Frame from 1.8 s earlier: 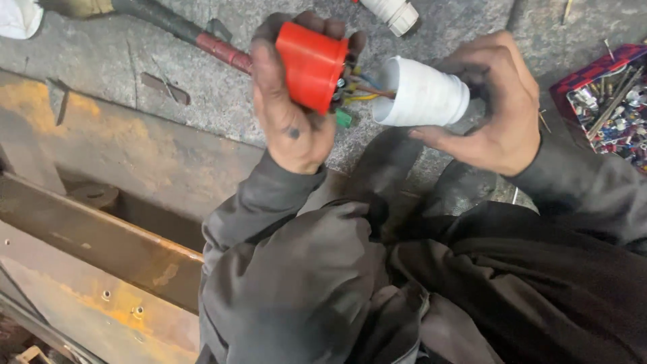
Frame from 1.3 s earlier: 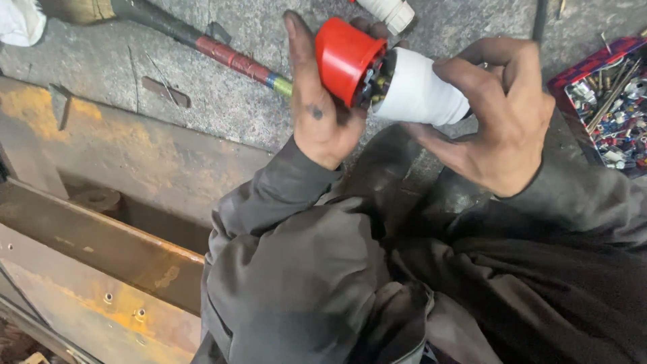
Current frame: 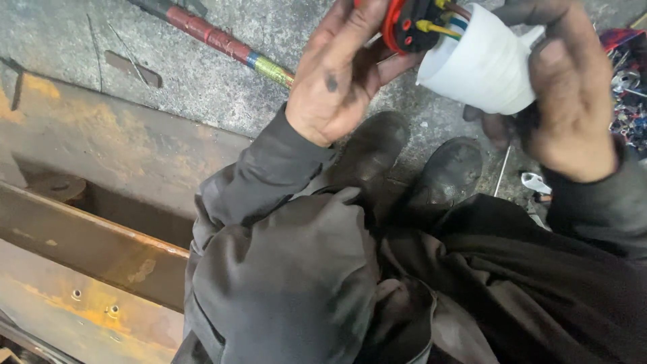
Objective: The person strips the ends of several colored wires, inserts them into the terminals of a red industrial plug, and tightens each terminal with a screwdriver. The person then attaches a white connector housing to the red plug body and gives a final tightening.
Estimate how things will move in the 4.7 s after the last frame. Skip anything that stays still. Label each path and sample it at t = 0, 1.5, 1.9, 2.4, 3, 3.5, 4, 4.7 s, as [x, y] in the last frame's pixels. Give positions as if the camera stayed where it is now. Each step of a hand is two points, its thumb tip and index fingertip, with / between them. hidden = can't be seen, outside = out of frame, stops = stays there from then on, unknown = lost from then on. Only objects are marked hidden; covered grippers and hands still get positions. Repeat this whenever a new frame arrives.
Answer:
red industrial plug body: [402, 20] [419, 42] [427, 52] [420, 49] [406, 52] [405, 60] [432, 98] [438, 146]
white connector housing: [479, 63] [500, 77] [501, 82] [485, 79] [469, 76] [472, 70] [476, 85] [462, 120]
dark power cable: [455, 14] [549, 15] [552, 22] [538, 27] [529, 37] [517, 33] [506, 28] [475, 54]
left hand: [368, 16]/outside [438, 57]/outside [445, 73]/outside [449, 65]/[430, 3] [428, 40]/[423, 14] [413, 72]/[407, 21] [437, 174]/[451, 30] [454, 164]/[482, 108]
right hand: [552, 48]/[509, 16] [515, 126]/[532, 57] [510, 128]/[530, 59] [508, 117]/[509, 59] [494, 102]/[492, 70] [476, 113]/[490, 47] [460, 123]/[462, 55] [441, 121]/[494, 48]

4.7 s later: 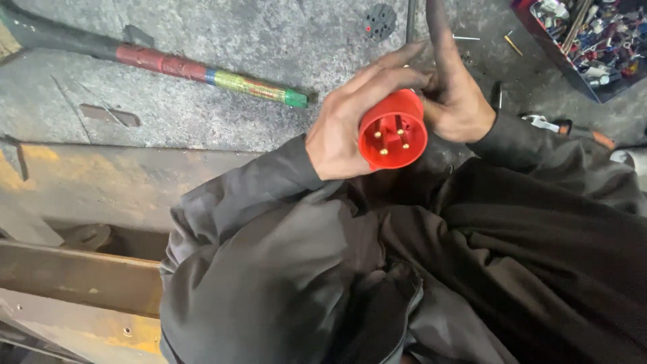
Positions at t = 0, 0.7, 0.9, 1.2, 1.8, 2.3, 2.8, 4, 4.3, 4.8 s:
red industrial plug body: [392, 131] [403, 130] [415, 131] [420, 123] [421, 123] [415, 129] [416, 128] [414, 131] [405, 108] [391, 96]
dark power cable: [411, 24] [454, 48] [459, 41] [467, 40] [443, 46] [424, 48] [417, 38] [425, 36] [448, 31] [459, 34]
black and blue handled screwdriver: [499, 99] [499, 99] [499, 99] [499, 99] outside [646, 174] hidden [550, 71] [583, 77] outside
thin silver screw: hidden [501, 46] [501, 46] [501, 46] [501, 46] [501, 46] [501, 46] [454, 99] [461, 86] [452, 70]
left hand: [416, 144]/[424, 83] [420, 143]/[418, 95] [426, 142]/[436, 96] [430, 142]/[446, 91] [430, 135]/[442, 96] [412, 142]/[436, 99] [407, 146]/[428, 105] [422, 147]/[449, 86] [421, 134]/[442, 78] [416, 119]/[426, 64]
right hand: [403, 98]/[432, 12] [534, 104]/[538, 99] [560, 127]/[569, 119] [502, 178]/[530, 179] [550, 232]/[570, 216] [542, 238]/[556, 213] unknown

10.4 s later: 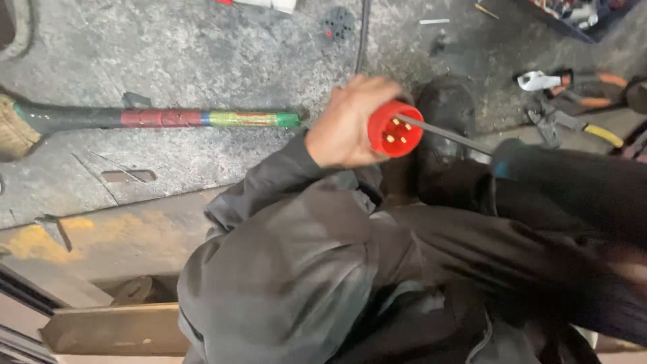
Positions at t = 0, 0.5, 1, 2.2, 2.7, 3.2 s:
red industrial plug body: [395, 129] [406, 137] [403, 137] [399, 118] [395, 109] [389, 108]
dark power cable: [363, 40] [363, 42] [361, 42] [388, 15] [388, 7] outside
left hand: [403, 155]/[406, 100] [405, 154]/[411, 113] [399, 145]/[407, 115] [403, 143]/[418, 100] [411, 138]/[414, 89] [400, 132]/[412, 87]

